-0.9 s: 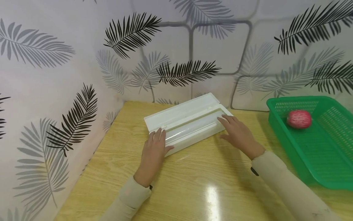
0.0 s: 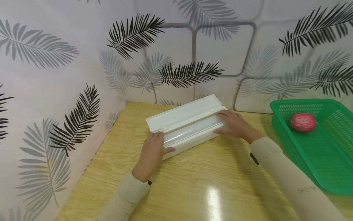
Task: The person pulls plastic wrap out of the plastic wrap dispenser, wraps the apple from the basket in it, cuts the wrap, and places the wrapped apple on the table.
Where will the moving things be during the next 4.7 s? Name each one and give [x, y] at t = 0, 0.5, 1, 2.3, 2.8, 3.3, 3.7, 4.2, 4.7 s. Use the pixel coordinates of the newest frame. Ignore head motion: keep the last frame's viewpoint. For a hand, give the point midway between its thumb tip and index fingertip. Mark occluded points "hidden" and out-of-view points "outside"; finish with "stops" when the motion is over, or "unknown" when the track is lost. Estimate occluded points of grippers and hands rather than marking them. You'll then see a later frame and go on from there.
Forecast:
white plastic wrap dispenser: [191, 127] [191, 126] [197, 126] [215, 124] [215, 120] [215, 117] stops
left hand: [170, 141] [168, 138] [171, 134] [185, 126] [186, 123] [188, 119] stops
right hand: [213, 122] [214, 122] [220, 127] [237, 133] [236, 128] [236, 124] [235, 122] [236, 125] [236, 122]

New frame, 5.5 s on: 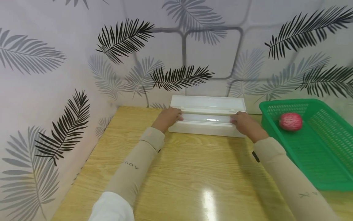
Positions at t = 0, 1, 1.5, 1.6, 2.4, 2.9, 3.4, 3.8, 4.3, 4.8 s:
clear plastic wrap sheet: hidden hidden hidden hidden [209, 119] [210, 119] [210, 122] [210, 123] [210, 127] [210, 132]
left hand: [183, 116] [182, 114] [181, 113] [181, 113] [179, 115] [178, 115] [177, 121] [176, 124] [174, 132] [173, 139]
right hand: [227, 119] [230, 117] [230, 116] [231, 116] [236, 117] [239, 118] [241, 123] [242, 126] [244, 135] [246, 143]

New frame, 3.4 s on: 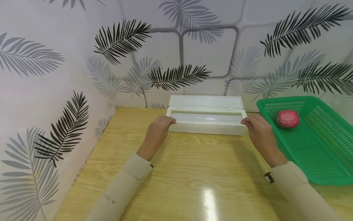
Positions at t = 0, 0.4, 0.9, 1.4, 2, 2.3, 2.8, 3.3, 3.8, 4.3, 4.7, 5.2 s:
clear plastic wrap sheet: [208, 120] [209, 122] [209, 126] [209, 131] [209, 137] [210, 140] [211, 141] [213, 135] [213, 126] stops
left hand: [176, 121] [175, 124] [174, 131] [172, 139] [172, 147] [172, 151] [171, 150] [170, 140] [170, 123] [168, 119] [167, 120] [163, 124]
right hand: [239, 121] [240, 124] [243, 132] [244, 140] [247, 149] [247, 154] [250, 154] [255, 140] [257, 122] [259, 118] [263, 117] [268, 119]

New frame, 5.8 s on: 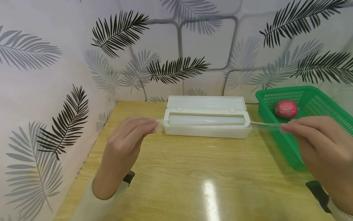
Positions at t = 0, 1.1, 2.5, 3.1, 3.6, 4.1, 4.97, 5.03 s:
clear plastic wrap sheet: [213, 123] [217, 148] [210, 160] [209, 163] [210, 162] [210, 162] [212, 166] [211, 166]
left hand: [158, 126] [164, 163] [176, 183] [175, 188] stops

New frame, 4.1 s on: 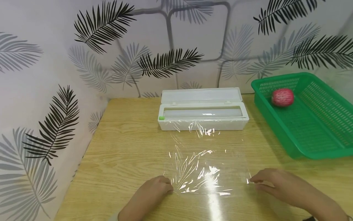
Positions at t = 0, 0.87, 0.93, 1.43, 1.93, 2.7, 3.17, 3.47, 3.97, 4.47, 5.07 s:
red apple: [282, 97] [282, 97] [282, 97] [282, 97] [282, 97] [280, 100] [279, 98] [288, 90] [268, 101] [247, 130] [224, 152]
right hand: [249, 179] [285, 104] [286, 102] unknown

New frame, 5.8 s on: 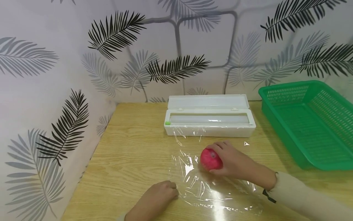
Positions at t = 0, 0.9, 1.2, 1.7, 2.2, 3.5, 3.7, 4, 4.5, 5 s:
clear plastic wrap sheet: [211, 168] [211, 168] [212, 168] [212, 167] [211, 165] [212, 156] [212, 155] [212, 153] [211, 151] [210, 150]
left hand: [178, 191] [178, 191] [178, 191] [179, 192] [179, 191] [178, 171] [179, 166] [179, 159] [179, 150] [181, 150]
right hand: [207, 157] [205, 157] [222, 160] [241, 192] [244, 192] [249, 172] [247, 168] [246, 161] [242, 151] [236, 151]

